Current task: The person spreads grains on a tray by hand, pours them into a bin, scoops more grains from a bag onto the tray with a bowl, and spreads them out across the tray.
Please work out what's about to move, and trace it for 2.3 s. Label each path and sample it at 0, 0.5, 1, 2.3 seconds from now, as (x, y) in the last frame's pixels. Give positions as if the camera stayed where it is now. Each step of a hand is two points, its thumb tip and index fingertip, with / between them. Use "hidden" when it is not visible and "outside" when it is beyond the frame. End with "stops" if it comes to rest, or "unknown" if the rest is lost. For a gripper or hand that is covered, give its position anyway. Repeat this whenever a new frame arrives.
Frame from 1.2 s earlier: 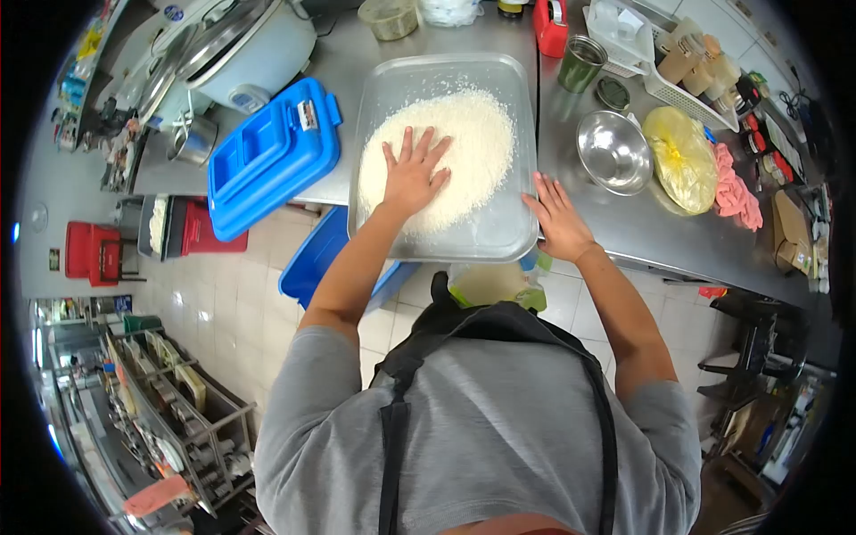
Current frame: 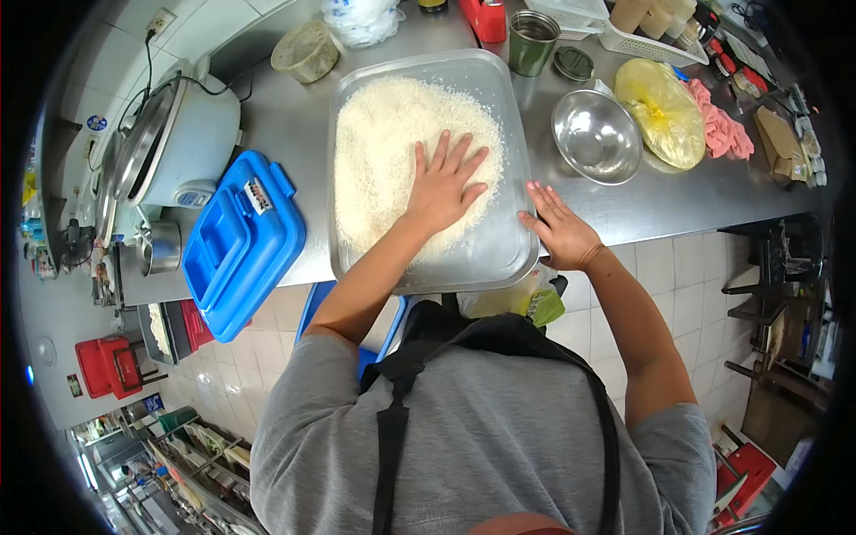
left hand: (483, 182)/(479, 147) (490, 113)/(488, 86) (445, 116)/(439, 92) (450, 230)/(441, 189)

